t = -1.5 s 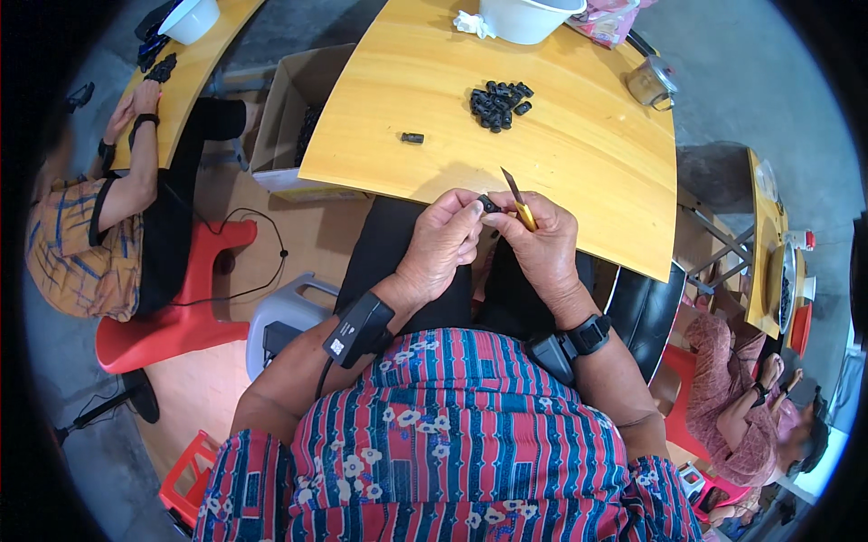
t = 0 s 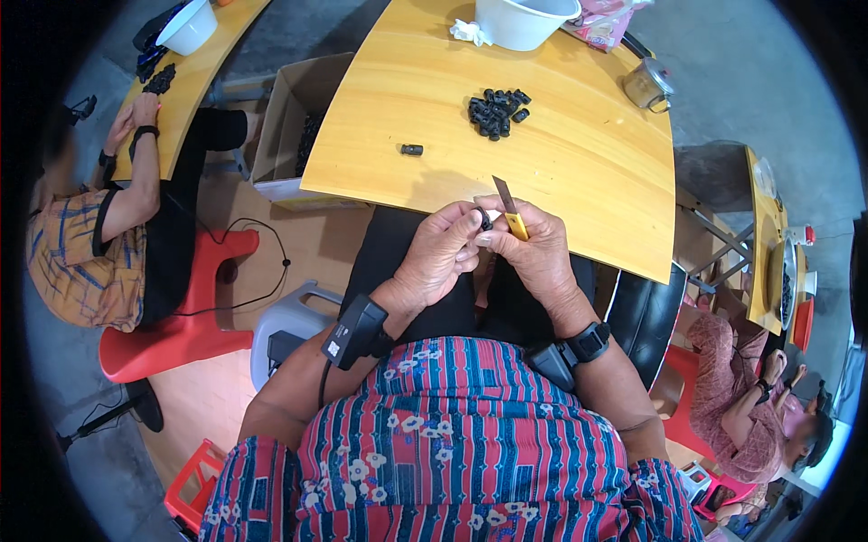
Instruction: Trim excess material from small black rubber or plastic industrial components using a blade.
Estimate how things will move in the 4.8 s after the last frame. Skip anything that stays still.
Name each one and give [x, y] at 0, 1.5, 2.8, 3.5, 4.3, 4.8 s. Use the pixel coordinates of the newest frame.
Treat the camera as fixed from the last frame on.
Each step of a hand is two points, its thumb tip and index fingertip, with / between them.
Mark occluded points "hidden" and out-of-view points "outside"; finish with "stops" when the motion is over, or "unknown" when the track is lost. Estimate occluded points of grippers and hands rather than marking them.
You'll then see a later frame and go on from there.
yellow utility knife: [513, 214] [485, 226] [483, 220] [482, 226] [480, 226] [487, 218]
right hand: [481, 237]/[482, 207] [476, 233]/[494, 232] [476, 226]/[492, 231] [478, 231]/[490, 236] [476, 232]/[489, 235] [483, 222]/[495, 227]

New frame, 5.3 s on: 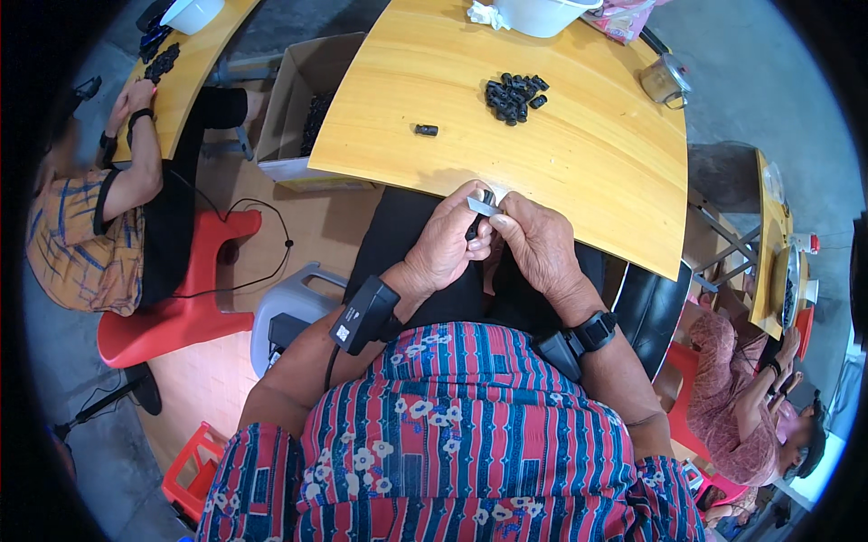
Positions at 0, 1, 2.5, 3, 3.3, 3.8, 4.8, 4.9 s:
yellow utility knife: [498, 213] [519, 217] [499, 213] [499, 212] [497, 210] [503, 199] [499, 213] [499, 213]
right hand: [492, 218]/[507, 221] [496, 219]/[492, 194] [493, 220]/[509, 216] stops

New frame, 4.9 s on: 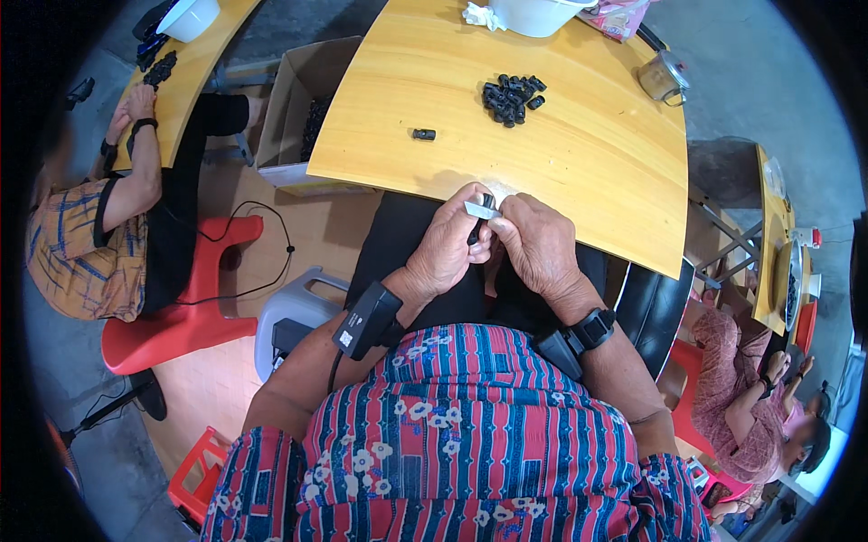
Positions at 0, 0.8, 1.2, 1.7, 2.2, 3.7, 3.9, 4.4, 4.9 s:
yellow utility knife: [499, 215] [495, 214] [503, 203] [502, 216] [498, 217] [500, 236] [503, 227] [483, 140] [442, 134]
small black cylindrical part: [423, 134] [423, 134] [423, 134] [423, 134] [423, 134] [423, 134] [423, 134] [423, 134] [439, 142]
left hand: [478, 197]/[489, 207] [478, 196]/[489, 211] [480, 195]/[495, 208] [479, 197]/[490, 209] [481, 195]/[491, 210] [462, 184]/[481, 194] [476, 197]/[490, 199] [466, 187]/[475, 207] [474, 189]/[478, 207]

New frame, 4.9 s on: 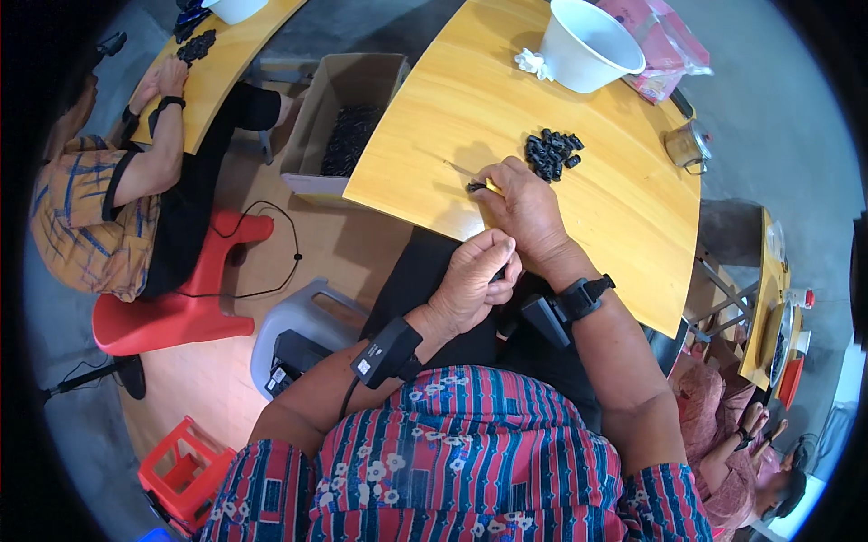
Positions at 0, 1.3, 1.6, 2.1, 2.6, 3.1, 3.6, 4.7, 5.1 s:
yellow utility knife: [477, 178] [555, 242] [554, 241] [543, 252] [520, 261] stops
small black cylindrical part: [476, 186] [525, 243] [522, 249] stops
left hand: [504, 239]/[506, 256] [510, 245]/[521, 241] [510, 247]/[523, 244] [506, 244]/[519, 250] [496, 242]/[507, 247] [502, 244]/[510, 254] stops
right hand: [479, 196]/[485, 183] [524, 253]/[528, 236] [514, 262]/[523, 235] [515, 267]/[523, 239] [512, 269]/[529, 268] stops

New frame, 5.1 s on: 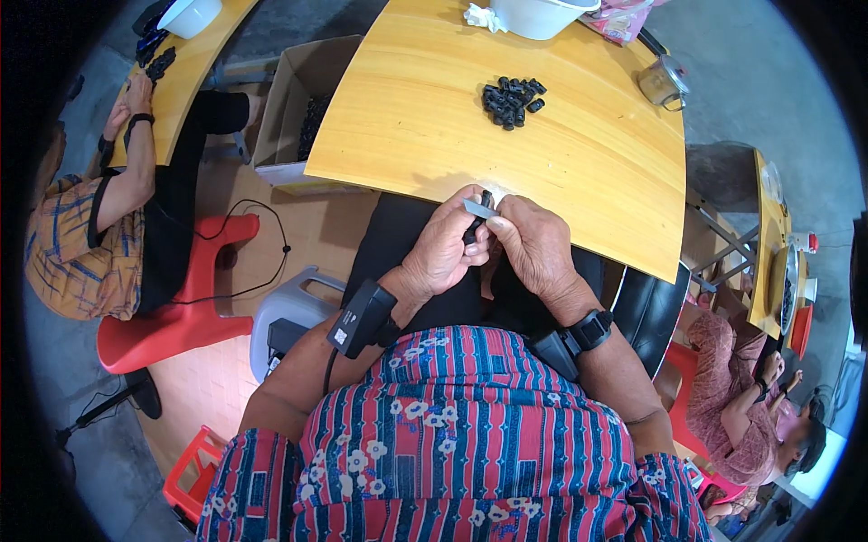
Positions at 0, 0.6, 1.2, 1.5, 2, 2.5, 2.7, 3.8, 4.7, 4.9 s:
yellow utility knife: [495, 215] [492, 212] [492, 214] [494, 213] [490, 210] [516, 222] [511, 225] [523, 207] [518, 218] [513, 220]
left hand: [476, 194]/[483, 208] [473, 197]/[485, 207] [475, 201]/[487, 207] [475, 199]/[487, 206] [475, 195]/[485, 206] [472, 191]/[487, 202] [470, 191]/[487, 202] [477, 193]/[500, 209] [482, 201]/[491, 196] [481, 202]/[492, 199]
right hand: [490, 220]/[500, 219] [488, 217]/[502, 218] [487, 219]/[501, 221] [488, 219]/[502, 218] [487, 216]/[500, 219] [490, 234]/[499, 222] [484, 234]/[490, 197] [500, 213]/[493, 193] [499, 218]/[508, 208] [497, 222]/[505, 211]

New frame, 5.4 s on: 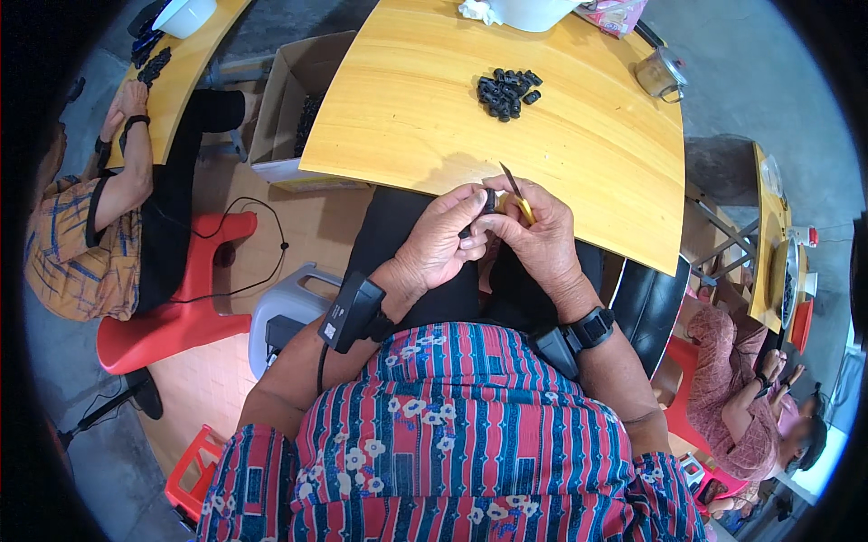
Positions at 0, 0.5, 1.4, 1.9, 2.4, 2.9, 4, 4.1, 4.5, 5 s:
yellow utility knife: [522, 201] [526, 201] [499, 208] [498, 204] [496, 206] [492, 205] [764, 333] [770, 340] [673, 254] hidden
handful of small black parts: [465, 232] [463, 229] [465, 227] [466, 226] [468, 229] [464, 227] [652, 314] [663, 322] hidden hidden
left hand: [477, 192]/[498, 193] [471, 190]/[486, 194] [474, 194]/[483, 194] [474, 195]/[482, 192] [477, 196]/[486, 194] [475, 193]/[485, 196] [669, 288]/[662, 297] [666, 286]/[656, 293] [565, 250]/[576, 260] [500, 220]/[524, 231]
right hand: [485, 222]/[493, 185] [499, 209]/[500, 183] [487, 216]/[503, 213] [489, 213]/[504, 211] [488, 212]/[503, 211] [487, 210]/[500, 209] [756, 312]/[753, 304] [764, 320]/[762, 312] [656, 242]/[654, 238] [558, 111]/[552, 91]

